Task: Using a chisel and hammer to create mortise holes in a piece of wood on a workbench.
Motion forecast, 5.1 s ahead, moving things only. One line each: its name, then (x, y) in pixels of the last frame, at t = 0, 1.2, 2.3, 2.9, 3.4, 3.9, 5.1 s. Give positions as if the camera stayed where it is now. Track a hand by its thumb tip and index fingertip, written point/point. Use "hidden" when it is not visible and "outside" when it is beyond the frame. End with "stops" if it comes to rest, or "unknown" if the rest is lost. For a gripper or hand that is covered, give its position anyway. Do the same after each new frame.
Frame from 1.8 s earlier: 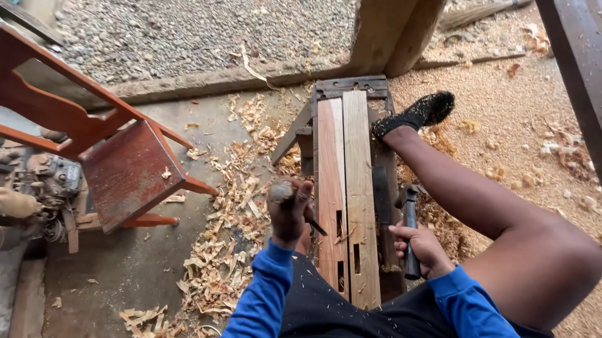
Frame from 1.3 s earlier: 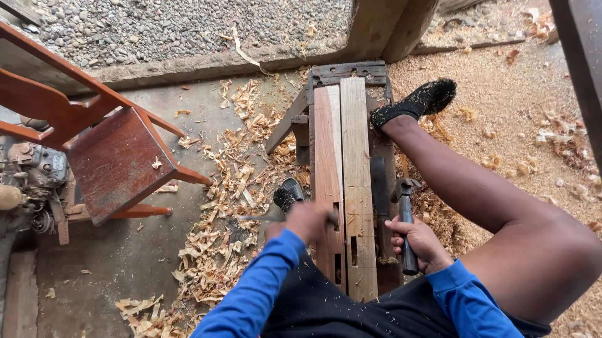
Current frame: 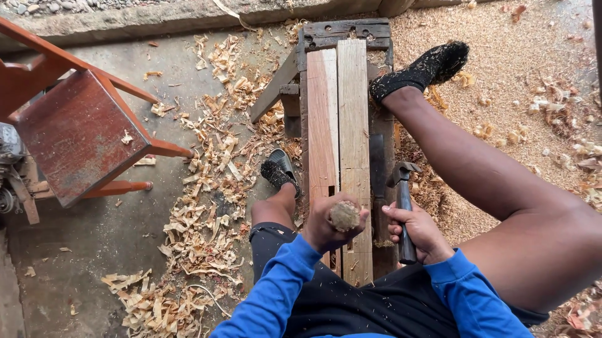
wooden-handled chisel: (343, 218) (296, 170) (360, 182) (340, 179) (359, 187) (343, 274) (348, 259)
claw hammer: (404, 210) (427, 262) (411, 259) (382, 200) (421, 261) (424, 281) hidden
left hand: (365, 215)/(356, 210) (312, 170)/(303, 145) (386, 186)/(370, 171) (371, 184)/(364, 167) (378, 200)/(365, 206) (372, 293)/(357, 282) (367, 269)/(358, 263)
right hand: (386, 209)/(392, 209) (424, 267)/(416, 274) (409, 267)/(399, 271) (378, 228)/(395, 224) (414, 276)/(406, 275) (424, 310)/(412, 297) (389, 308)/(390, 292)

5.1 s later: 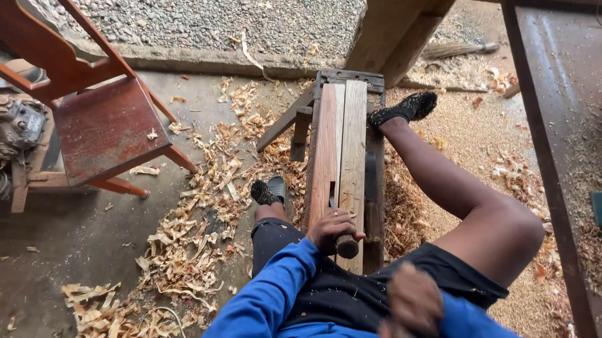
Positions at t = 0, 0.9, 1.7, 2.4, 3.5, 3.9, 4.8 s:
wooden-handled chisel: (342, 231) (337, 235) (333, 215) (333, 224) (331, 232) (328, 225) (328, 222)
claw hammer: hidden (406, 248) (384, 272) (379, 316) (364, 248) (361, 233) (356, 245)
reddish mortised wood piece: (325, 174) (325, 174) (325, 174) (325, 174) (325, 174) (317, 170) (321, 161)
pale mortised wood piece: (353, 173) (353, 173) (353, 173) (353, 173) (353, 173) (343, 171) (344, 194)
left hand: (358, 240)/(351, 234) (354, 261)/(348, 250) (344, 242)/(352, 240) (341, 243)/(351, 239) (336, 242)/(345, 236) (335, 230)/(329, 203) (338, 219)/(306, 193)
right hand: (377, 269)/(378, 257) (402, 266)/(398, 261) (377, 282)/(393, 272) (363, 296)/(371, 285) (350, 329)/(364, 312) (359, 242)/(371, 239) (370, 249)/(375, 245)

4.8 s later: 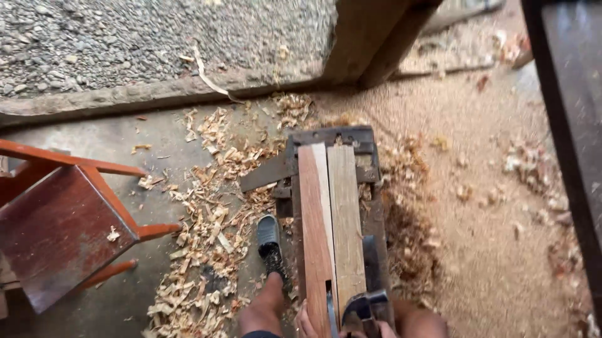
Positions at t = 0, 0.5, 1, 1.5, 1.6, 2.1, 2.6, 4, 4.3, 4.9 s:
wooden-handled chisel: (332, 319) (343, 313) (348, 263) (345, 327) (344, 327) (342, 331) (340, 328) outside (344, 337) (345, 334)
claw hammer: (366, 315) (376, 277) outside outside outside outside hidden outside outside outside
reddish mortised wood piece: (317, 253) (325, 250) (331, 328) stops
pale mortised wood piece: (348, 249) (356, 224) (362, 300) stops
left hand: (344, 312)/(303, 279) (345, 313)/(332, 289) (374, 284)/(358, 272) outside outside (360, 337)/(354, 336) outside/(353, 337) outside outside outside
right hand: (382, 323)/(387, 311) (363, 289)/(378, 288) outside/(391, 332) outside outside outside outside outside outside outside

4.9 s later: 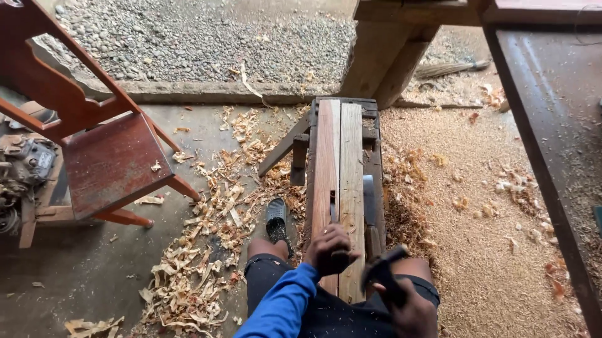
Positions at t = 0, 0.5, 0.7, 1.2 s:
wooden-handled chisel: (337, 239) (338, 182) (332, 174) (341, 176)
claw hammer: (388, 279) (410, 283) (403, 284) (411, 249)
left hand: (357, 249)/(349, 247) (365, 184)/(350, 182) (356, 166)/(343, 167) (362, 170)/(350, 166)
right hand: (377, 291)/(391, 284) (400, 302)/(414, 300) (395, 298)/(408, 296) (412, 263)/(410, 257)

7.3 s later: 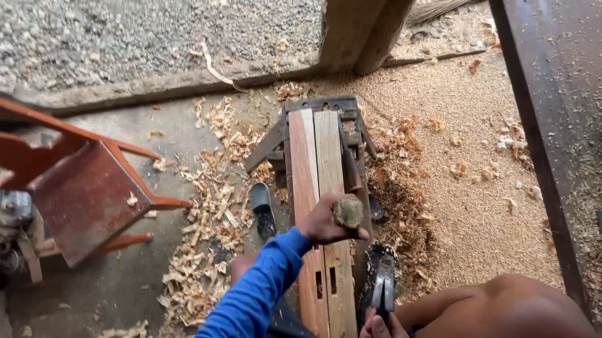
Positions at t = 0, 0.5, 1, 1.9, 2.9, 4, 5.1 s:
wooden-handled chisel: (345, 214) (349, 232) (361, 231) (340, 228) (375, 222) (360, 235) (325, 195)
claw hammer: hidden (403, 327) (399, 323) (400, 324) (408, 322) (400, 260) (414, 288)
left hand: (369, 239)/(355, 224) (371, 240)/(368, 225) (379, 253)/(374, 241) (366, 264)/(354, 237) (402, 238)/(389, 221) (378, 251)/(377, 236) (356, 199)/(343, 206)

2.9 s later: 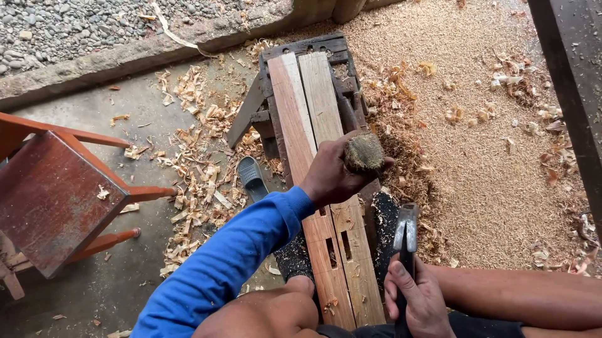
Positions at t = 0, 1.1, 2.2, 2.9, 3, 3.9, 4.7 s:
wooden-handled chisel: (359, 158) (345, 179) (301, 142) (348, 172) (351, 177) (359, 188) (323, 193)
claw hammer: (405, 263) (392, 195) (409, 223) (415, 239) (415, 239) (511, 216) (472, 185)
left hand: (391, 169)/(375, 155) (367, 192)/(364, 177) (336, 141)/(323, 152) (373, 179)/(365, 170) (375, 185)/(369, 172) (376, 202)/(374, 184) (345, 195)/(336, 193)
right hand: (399, 266)/(389, 270) (392, 221)/(400, 211) (402, 242)/(399, 240) (410, 246)/(399, 244) (411, 245)/(400, 243) (452, 251)/(440, 241) (427, 239)/(426, 225)

